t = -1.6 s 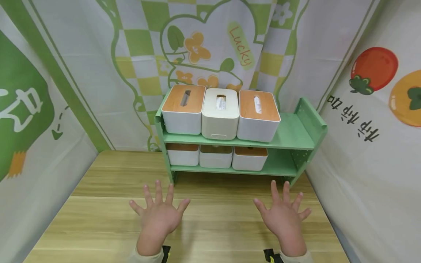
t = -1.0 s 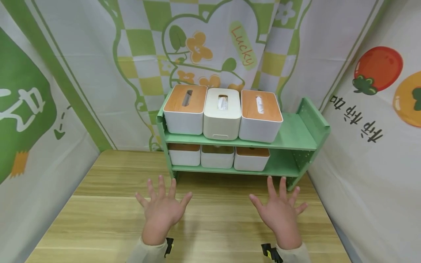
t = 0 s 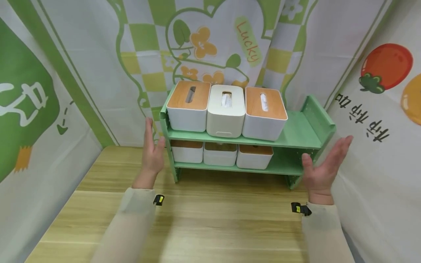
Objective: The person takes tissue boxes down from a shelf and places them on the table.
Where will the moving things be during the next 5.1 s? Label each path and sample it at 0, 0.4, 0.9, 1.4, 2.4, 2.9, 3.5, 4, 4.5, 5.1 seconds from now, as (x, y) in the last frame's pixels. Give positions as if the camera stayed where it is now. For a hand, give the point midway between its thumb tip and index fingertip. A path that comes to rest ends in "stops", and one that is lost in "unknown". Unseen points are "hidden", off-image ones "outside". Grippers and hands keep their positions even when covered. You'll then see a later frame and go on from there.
green two-tier shelf: (244, 145) (244, 145) (243, 144) (241, 144) (225, 145) (217, 144) (213, 145) stops
left hand: (151, 126) (155, 118) (156, 121) (156, 119) (140, 117) (131, 117) (127, 113) (130, 101) stops
right hand: (315, 146) (330, 127) unknown

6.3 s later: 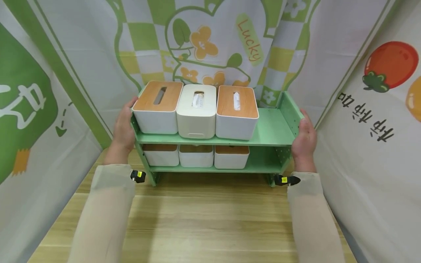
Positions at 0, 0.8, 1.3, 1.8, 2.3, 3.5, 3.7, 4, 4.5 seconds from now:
white tissue box with wooden lid: (237, 112) (237, 112) (237, 112) (237, 112) (238, 112) (238, 116) (238, 116) (240, 118) (241, 120)
right hand: (296, 113) (296, 114) (297, 113) (275, 107) (233, 114) (235, 120) (236, 120) (238, 124) (242, 126)

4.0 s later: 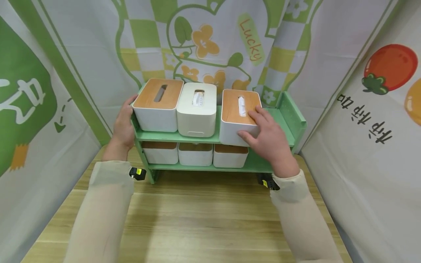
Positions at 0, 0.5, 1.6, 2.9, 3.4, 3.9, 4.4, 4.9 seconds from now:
white tissue box with wooden lid: (241, 117) (242, 119) (238, 122) (238, 125) (239, 128) (239, 129) (240, 130) (244, 132)
right hand: (238, 123) (242, 125) (239, 128) (249, 129) (248, 127) (246, 129) (248, 131) (251, 133)

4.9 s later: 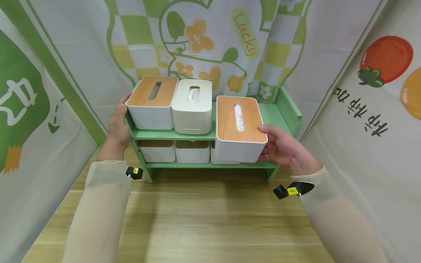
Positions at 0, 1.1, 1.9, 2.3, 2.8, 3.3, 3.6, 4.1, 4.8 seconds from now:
white tissue box with wooden lid: (240, 129) (241, 144) (237, 159) (235, 166) (235, 174) (236, 179) (236, 183) (233, 190) (230, 198)
right hand: (247, 129) (252, 144) (247, 159) (244, 166) (243, 174) (243, 179) (243, 184) (241, 190) (237, 199)

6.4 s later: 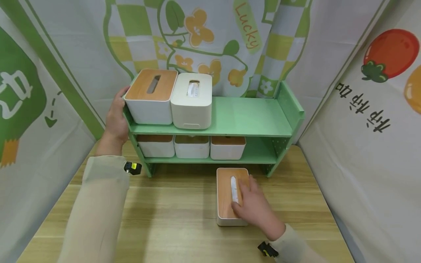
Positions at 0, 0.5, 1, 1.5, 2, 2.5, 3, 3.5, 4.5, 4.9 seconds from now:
white tissue box with wooden lid: (234, 197) (235, 196) (248, 197) (261, 196) (275, 194) (289, 195) (296, 194) (305, 193) (313, 192) (315, 191)
right hand: (229, 189) (211, 203) (225, 199) (238, 194) (251, 193) (265, 193) (273, 192) (281, 190) (291, 189) (293, 189)

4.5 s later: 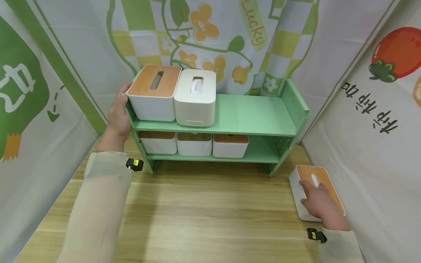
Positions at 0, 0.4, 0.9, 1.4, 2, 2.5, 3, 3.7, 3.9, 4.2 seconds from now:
right hand: (293, 189) (295, 189) (297, 189) (297, 189) (297, 189) (296, 188) (293, 182) (256, 154) (244, 143) (225, 130)

